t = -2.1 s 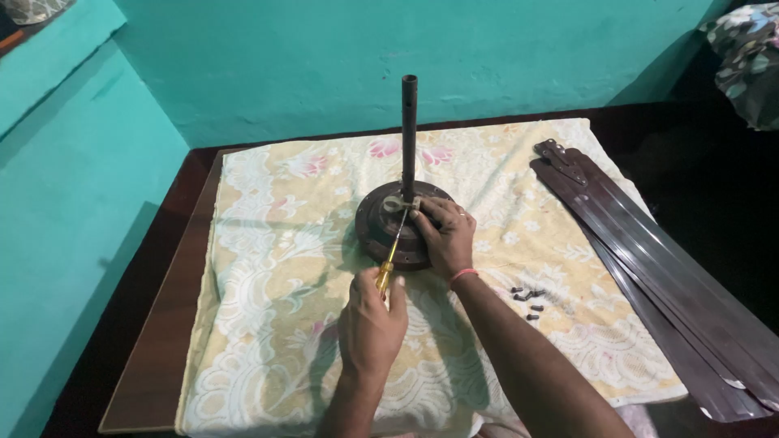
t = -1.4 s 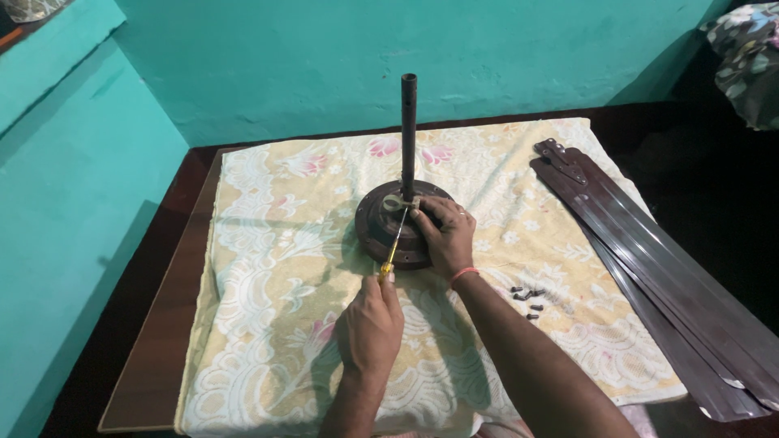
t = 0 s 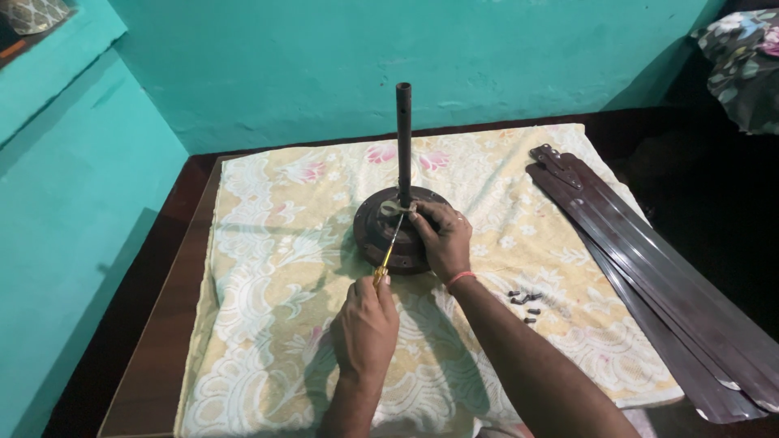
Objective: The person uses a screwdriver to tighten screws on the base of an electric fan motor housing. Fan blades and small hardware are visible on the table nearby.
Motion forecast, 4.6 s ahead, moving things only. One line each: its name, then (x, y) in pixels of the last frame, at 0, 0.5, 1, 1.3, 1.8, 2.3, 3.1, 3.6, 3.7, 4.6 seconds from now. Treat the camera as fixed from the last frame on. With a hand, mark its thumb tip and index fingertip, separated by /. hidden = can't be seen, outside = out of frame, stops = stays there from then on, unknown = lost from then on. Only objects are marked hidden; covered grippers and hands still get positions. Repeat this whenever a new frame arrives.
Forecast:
yellow-handled screwdriver: (385, 265) (387, 264) (386, 264) (386, 263) (387, 271) (433, 298) (512, 319) (459, 313) (428, 313) (325, 265)
beige ring clamp: (397, 209) (397, 208) (397, 208) (397, 208) (397, 217) (453, 242) (538, 281) (534, 279) (533, 281) hidden
left hand: (385, 280)/(376, 287) (388, 279)/(378, 286) (390, 283)/(374, 286) (387, 279)/(376, 284) (388, 288)/(377, 299) (430, 318)/(418, 321) (508, 334)/(489, 340) (452, 330)/(440, 333) (425, 325)/(416, 326) (322, 273)/(313, 278)
right hand: (413, 216)/(415, 207) (413, 216)/(415, 206) (414, 216)/(415, 207) (414, 216)/(416, 207) (415, 225)/(417, 214) (473, 252)/(473, 241) (551, 293)/(551, 285) (550, 292)/(554, 278) (547, 293)/(550, 278) (495, 271)/(499, 261)

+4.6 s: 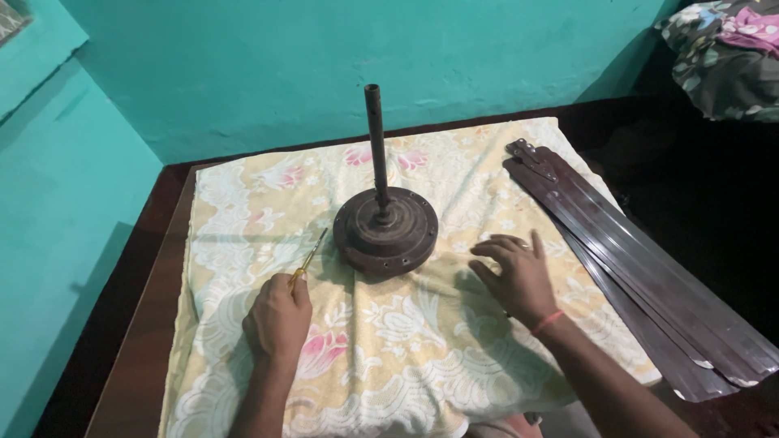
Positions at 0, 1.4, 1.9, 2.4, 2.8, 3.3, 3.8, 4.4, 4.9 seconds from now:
left hand: (300, 278)/(291, 285) (373, 203)/(373, 198) stops
right hand: (471, 266)/(475, 255) (391, 203)/(384, 199) stops

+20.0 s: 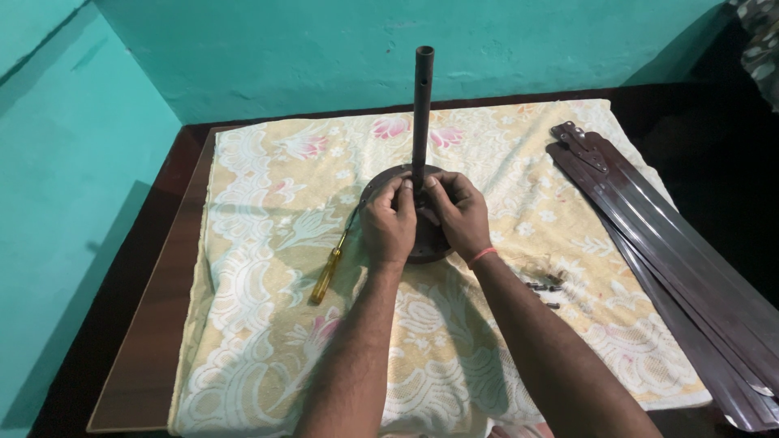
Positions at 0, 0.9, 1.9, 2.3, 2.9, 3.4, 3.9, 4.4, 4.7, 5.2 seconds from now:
small dark nut: (430, 183) (429, 182) (434, 181) (483, 190) (562, 259) stops
left hand: (407, 181)/(409, 176) (407, 181)/(408, 177) (407, 182)/(409, 179) (406, 182)/(407, 177) (406, 183)/(402, 181) (403, 184)/(403, 181) (404, 184)/(403, 179) (401, 184)/(403, 177) (390, 181)/(391, 176) (391, 184)/(391, 179)
right hand: (430, 183)/(427, 179) (431, 189)/(428, 176) (437, 187)/(433, 173) (486, 198)/(483, 186) (563, 267)/(563, 255) (518, 222)/(516, 215) (429, 186)/(428, 177) (426, 189)/(429, 179) (425, 190)/(427, 181) (421, 195)/(425, 183)

